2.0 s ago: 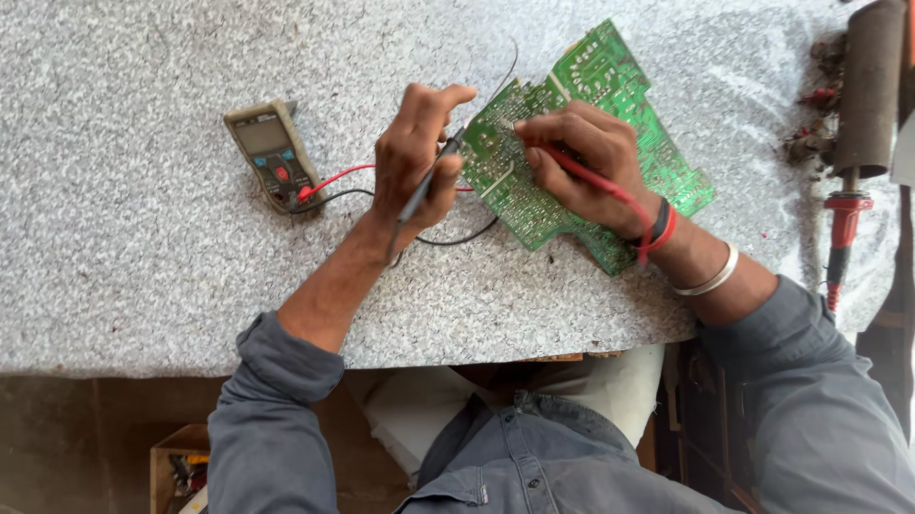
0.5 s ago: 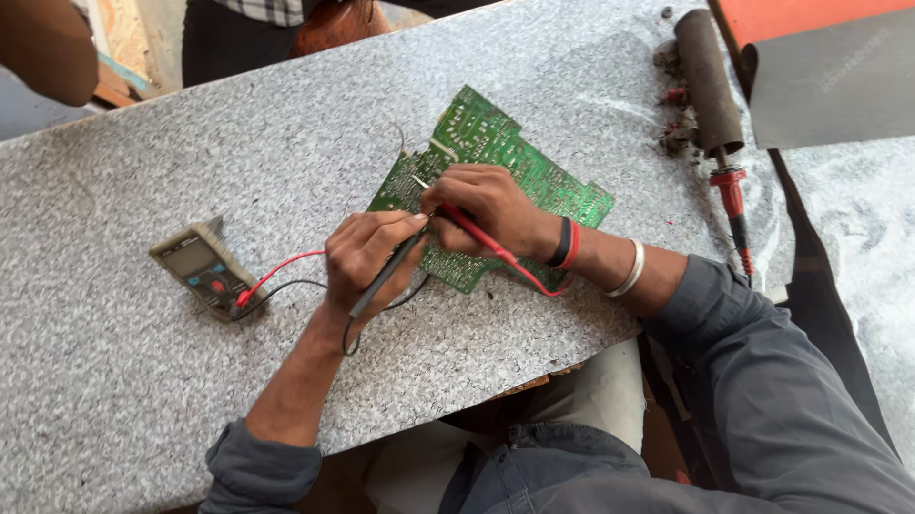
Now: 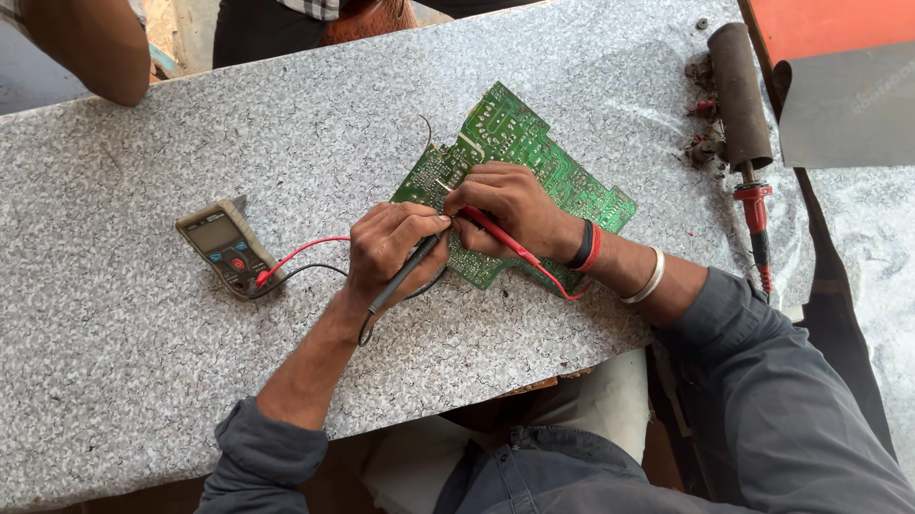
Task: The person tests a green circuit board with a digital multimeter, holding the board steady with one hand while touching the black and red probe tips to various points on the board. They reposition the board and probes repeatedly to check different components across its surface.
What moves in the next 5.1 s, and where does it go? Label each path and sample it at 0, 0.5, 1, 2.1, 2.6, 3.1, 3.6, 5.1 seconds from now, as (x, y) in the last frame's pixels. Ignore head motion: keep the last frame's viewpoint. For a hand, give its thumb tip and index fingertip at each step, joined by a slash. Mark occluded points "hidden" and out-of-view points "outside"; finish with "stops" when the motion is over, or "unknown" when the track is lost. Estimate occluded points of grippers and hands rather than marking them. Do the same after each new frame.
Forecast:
green and tan circuit board: (512, 191) (512, 191) (512, 191) (518, 194) (525, 202) (525, 202) (525, 202) (527, 211)
black multimeter probe: (405, 271) (376, 256) (357, 232) (369, 250) (376, 252) (381, 258) (378, 261) (372, 259)
red multimeter probe: (499, 234) (502, 222) (511, 216) (505, 217) (504, 225) stops
left hand: (446, 233)/(441, 224) (407, 206)/(401, 205) (404, 196)/(392, 186) (415, 211)/(404, 201) (417, 217)/(405, 205) (422, 222)/(411, 210) (420, 224)/(408, 213) (409, 209)/(404, 196)
right hand: (464, 218)/(457, 212) (455, 219)/(434, 186) (463, 213)/(443, 182) (471, 204)/(450, 183) (460, 213)/(451, 203) (464, 222)/(457, 209) (462, 225)/(452, 216) (462, 217)/(456, 205)

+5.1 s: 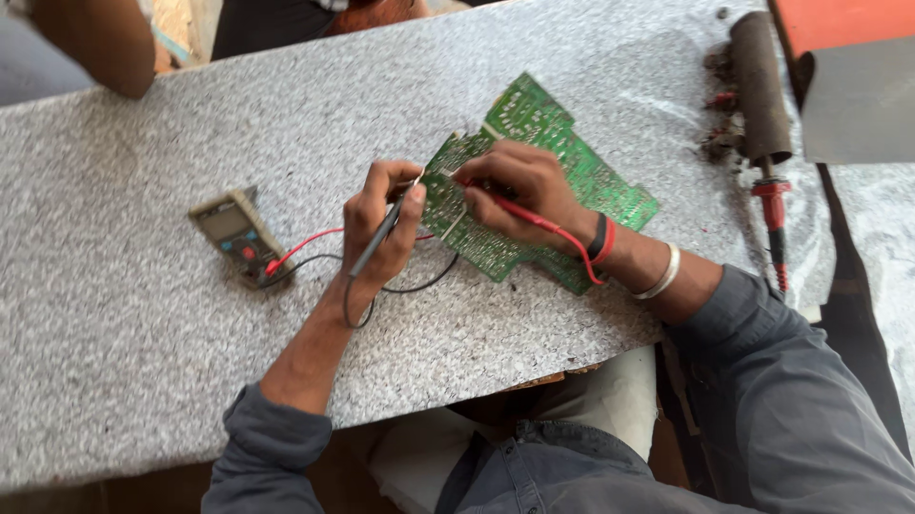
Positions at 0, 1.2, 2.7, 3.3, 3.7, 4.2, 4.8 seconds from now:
green and tan circuit board: (538, 187) (499, 193) (509, 189) (507, 193) (494, 186) (475, 175) (487, 175)
black multimeter probe: (379, 237) (366, 216) (380, 231) (382, 232) (374, 230) (360, 221) (376, 229)
red multimeter probe: (515, 208) (491, 209) (509, 216) (519, 203) (526, 192) (520, 194) (507, 198)
left hand: (416, 186)/(412, 173) (419, 196)/(423, 196) (421, 190)/(412, 218) (444, 211)/(418, 219) (422, 189)/(410, 204) (412, 187)/(385, 200) (426, 193)/(397, 205)
right hand: (470, 194)/(465, 181) (454, 208)/(455, 198) (469, 206)/(471, 206) (475, 198)/(480, 190) (486, 183)/(489, 181) (475, 186)/(480, 182) (463, 192)/(471, 187)

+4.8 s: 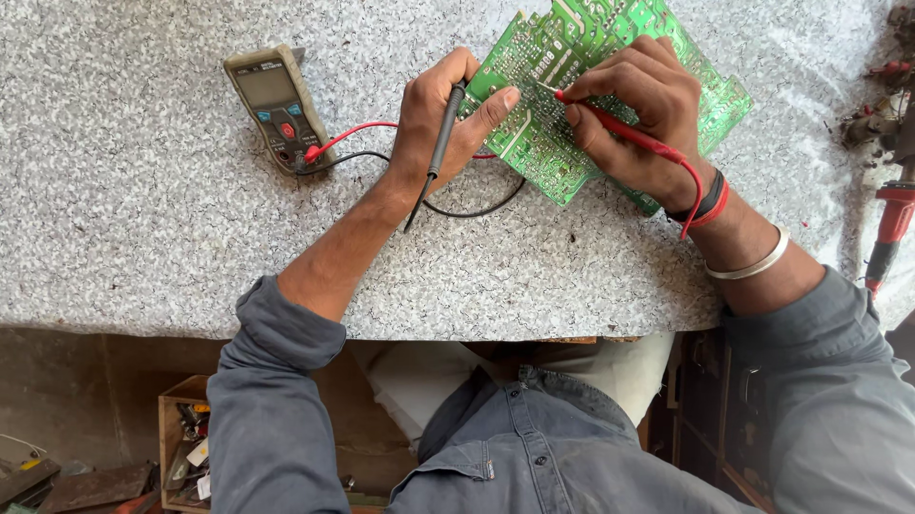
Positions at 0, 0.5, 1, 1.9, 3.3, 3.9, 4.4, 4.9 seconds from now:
green and tan circuit board: (606, 93) (606, 95) (608, 94) (612, 84) (613, 83) (613, 83) (607, 88) (586, 102)
black multimeter probe: (446, 130) (448, 133) (448, 136) (449, 140) (446, 133) (445, 133) (447, 133) (421, 133)
red multimeter probe: (620, 128) (620, 130) (610, 143) (611, 147) (606, 148) (623, 139) (612, 143) (600, 152)
left hand: (518, 99)/(476, 106) (515, 95)/(477, 109) (505, 81)/(472, 109) (489, 69)/(474, 97) (493, 62)/(476, 94) (492, 63)/(473, 99) (492, 66)/(468, 101) (483, 65)/(454, 110)
right hand: (568, 108)/(579, 104) (566, 110)/(575, 104) (562, 126)/(565, 115) (560, 127)/(564, 117) (563, 133)/(566, 115) (570, 128)/(573, 110) (564, 142)/(564, 120) (565, 153)/(561, 133)

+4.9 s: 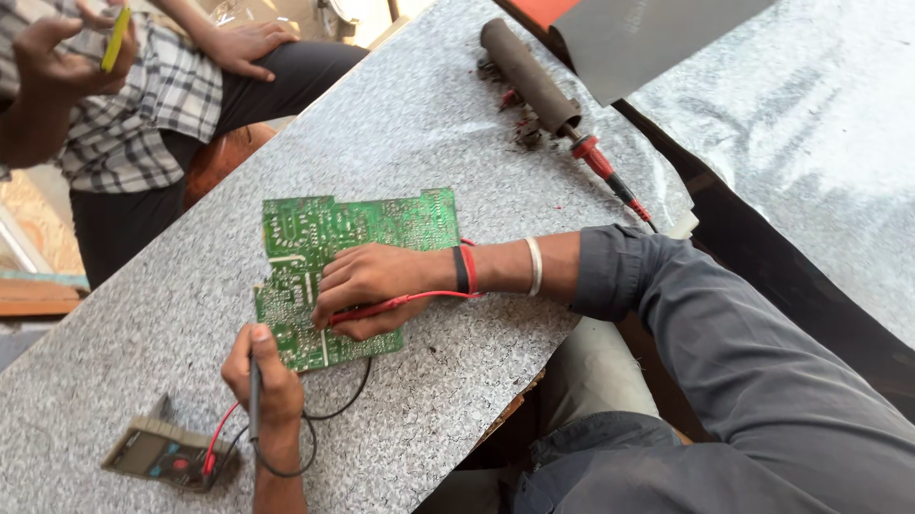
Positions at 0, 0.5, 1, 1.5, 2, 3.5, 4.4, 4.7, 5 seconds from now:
green and tan circuit board: (355, 271) (349, 277) (356, 277) (356, 277) (328, 282) (322, 290) (324, 286) (329, 276) (333, 273)
black multimeter probe: (254, 398) (240, 403) (238, 407) (244, 395) (206, 421) (210, 426) (217, 433) (218, 410) (221, 410)
red multimeter probe: (365, 311) (365, 313) (375, 305) (376, 314) (339, 297) (346, 293) (352, 284) (350, 270) (353, 271)
left hand: (255, 326)/(272, 357) (248, 331)/(277, 360) (249, 332)/(265, 364) (246, 333)/(272, 364) (208, 342)/(257, 329) (241, 356)/(248, 350) (251, 362)/(258, 347) (244, 336)/(245, 317) (251, 333)/(252, 316)
right hand: (340, 335)/(326, 327) (339, 338)/(324, 329) (334, 340)/(332, 321) (332, 350)/(337, 336) (312, 321)/(279, 285) (308, 307)/(272, 274) (309, 292)/(282, 262) (301, 278)/(279, 253) (303, 276)/(281, 251)

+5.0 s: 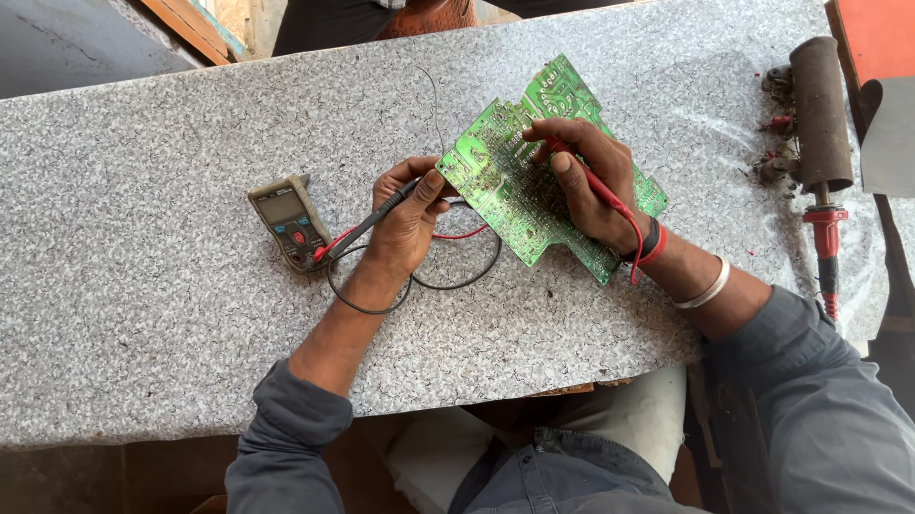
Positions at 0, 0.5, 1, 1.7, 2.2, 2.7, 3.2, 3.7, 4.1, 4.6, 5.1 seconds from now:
green and tan circuit board: (552, 171) (557, 174) (558, 171) (564, 169) (564, 168) (566, 169) (566, 168) (569, 162) (561, 165) (564, 143) (592, 62)
red multimeter probe: (592, 180) (608, 172) (576, 195) (579, 188) (634, 191) (627, 186) (629, 183) (622, 182) (665, 95) (686, 109) (726, 127)
left hand: (435, 175)/(442, 162) (438, 182)/(445, 173) (440, 170)/(451, 153) (448, 176)/(458, 166) (449, 176)/(460, 165) (449, 177)/(459, 167) (450, 179)/(461, 169) (451, 170)/(461, 159) (436, 157)/(456, 165) (439, 164)/(439, 134) (437, 155)/(434, 127)
right hand: (555, 155)/(538, 122) (582, 150)/(557, 111) (530, 171)/(518, 120) (531, 169)/(521, 114) (572, 179)/(551, 190) (566, 188)/(546, 193) (567, 186)/(547, 192) (562, 166)/(542, 172) (615, 63)/(606, 65) (616, 84)/(612, 74) (681, 74)/(694, 60)

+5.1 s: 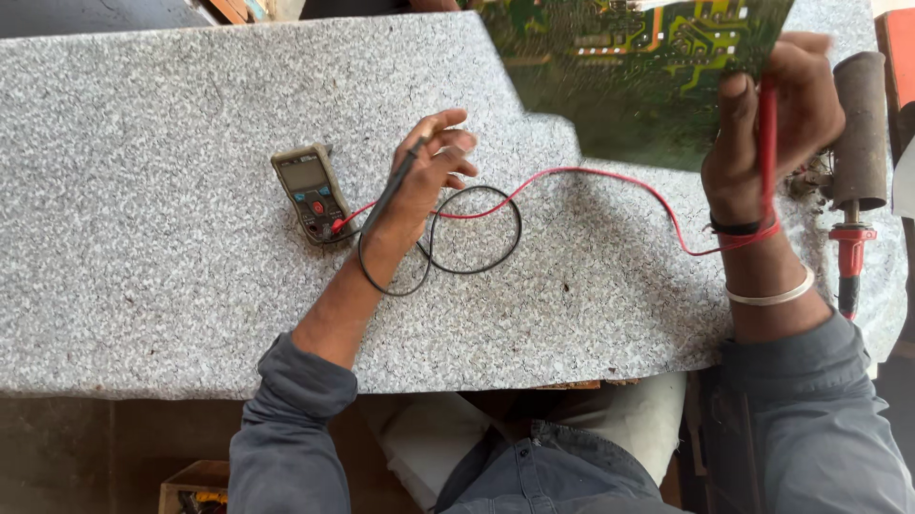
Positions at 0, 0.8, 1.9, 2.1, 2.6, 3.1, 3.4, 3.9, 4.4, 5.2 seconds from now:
green and tan circuit board: (636, 57) (530, 181) (534, 173) (534, 173) (534, 173) (534, 173) (534, 173) (536, 182) (534, 190) (576, 177)
black multimeter probe: (393, 186) (356, 196) (457, 255) (474, 208) (473, 197) (466, 187) (477, 203) (391, 143) (415, 147) (394, 158)
red multimeter probe: (768, 136) (572, 299) (571, 265) (596, 244) (599, 228) (586, 235) (603, 234) (593, 216) (579, 228) (649, 130)
left hand: (464, 138)/(461, 110) (393, 123)/(418, 96) (518, 238)/(527, 144) (538, 208)/(541, 183) (529, 206)/(528, 189) (522, 194)/(517, 188) (532, 209)/(526, 194) (446, 127)/(439, 118) (467, 138)/(459, 124) (444, 128)/(445, 119)
right hand: (729, 77)/(742, 64) (520, 275)/(530, 246) (526, 239)/(532, 221) (538, 202)/(552, 195) (545, 191)/(554, 189) (541, 196)/(544, 186) (548, 200)/(549, 194) (558, 252)/(540, 173) (550, 218)/(543, 196) (619, 149)/(576, 130)

